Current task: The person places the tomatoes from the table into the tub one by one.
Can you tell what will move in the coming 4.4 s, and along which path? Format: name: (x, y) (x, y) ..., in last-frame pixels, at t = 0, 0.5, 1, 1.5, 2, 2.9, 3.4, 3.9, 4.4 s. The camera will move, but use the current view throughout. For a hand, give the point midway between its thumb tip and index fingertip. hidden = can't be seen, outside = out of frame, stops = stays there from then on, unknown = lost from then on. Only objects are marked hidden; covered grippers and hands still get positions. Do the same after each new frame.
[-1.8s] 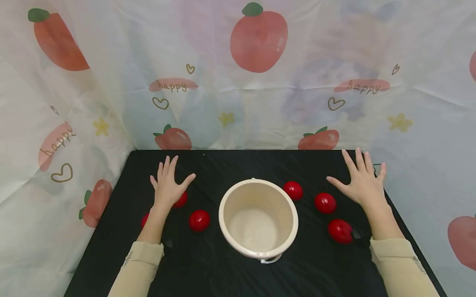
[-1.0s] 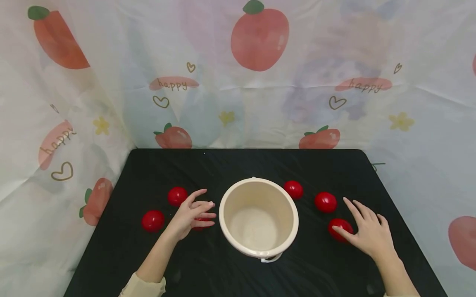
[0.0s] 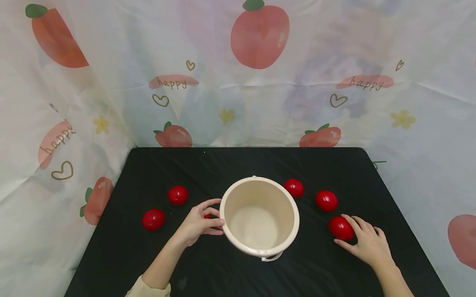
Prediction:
red tomato: (341, 229) (340, 210) (293, 187) (248, 207) (243, 217) (248, 221) stops
right hand: (345, 228) (344, 209) (300, 186) (255, 206) (250, 217) (257, 220) (252, 213) (302, 179) (330, 196)

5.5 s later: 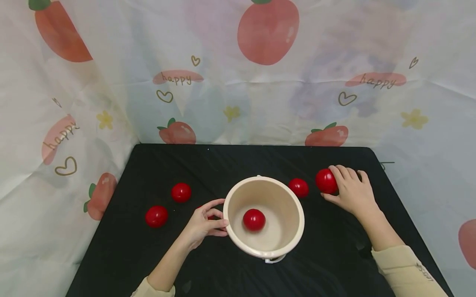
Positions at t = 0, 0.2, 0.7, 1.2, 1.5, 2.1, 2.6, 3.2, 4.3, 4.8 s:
red tomato: (326, 181) (317, 174) (269, 192) (245, 220) (243, 227) (244, 231) stops
right hand: (335, 182) (325, 176) (277, 193) (252, 220) (251, 227) (251, 230) (252, 230) (265, 186) (308, 188) (306, 187)

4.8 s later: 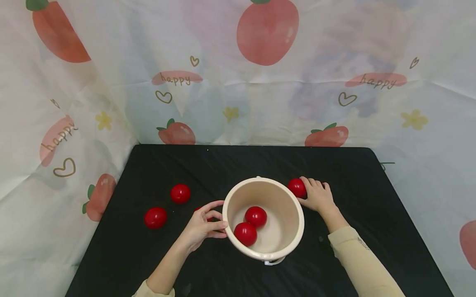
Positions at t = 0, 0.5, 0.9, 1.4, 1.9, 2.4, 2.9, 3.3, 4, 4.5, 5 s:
red tomato: (297, 187) (301, 183) (304, 170) (286, 185) (266, 216) (263, 227) (268, 234) (272, 234) stops
right hand: (306, 188) (310, 182) (313, 172) (296, 185) (274, 216) (273, 225) (276, 229) (272, 226) (311, 179) (314, 200) (308, 209)

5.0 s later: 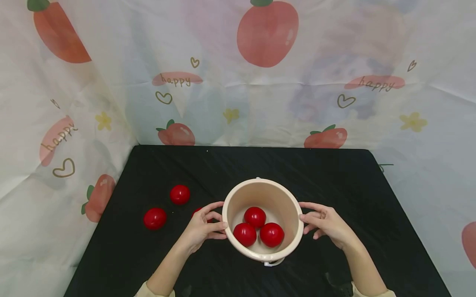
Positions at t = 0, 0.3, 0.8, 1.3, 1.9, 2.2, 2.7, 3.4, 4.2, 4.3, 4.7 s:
red tomato: (196, 212) (196, 212) (196, 212) (196, 212) (196, 212) (203, 218) (213, 187) (262, 198) (272, 216) stops

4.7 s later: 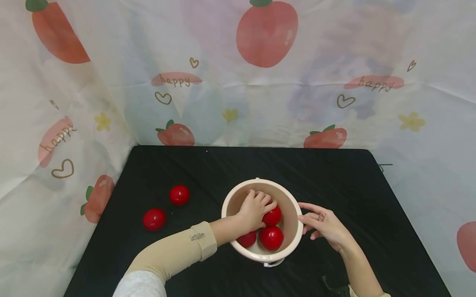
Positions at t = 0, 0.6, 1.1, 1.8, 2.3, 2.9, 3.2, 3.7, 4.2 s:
red tomato: (154, 219) (154, 219) (154, 219) (154, 219) (155, 220) (156, 217) (164, 205) (198, 188) (244, 205)
left hand: (277, 214) (272, 209) (211, 190) (168, 216) (164, 220) (166, 217) (173, 205) (207, 188) (251, 205)

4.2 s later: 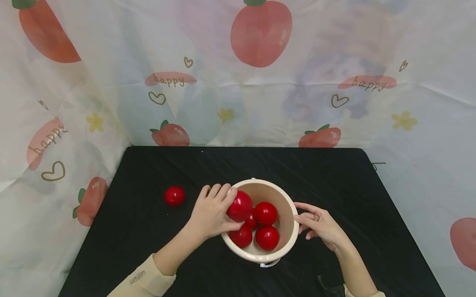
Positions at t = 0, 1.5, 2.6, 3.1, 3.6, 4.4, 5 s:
red tomato: (239, 205) (253, 241) stops
red tomato: (174, 196) (174, 196) (174, 196) (174, 196) (176, 196) (182, 191) (210, 179)
left hand: (247, 205) (260, 236) (199, 174) (181, 192) (184, 196) (191, 189) (217, 178)

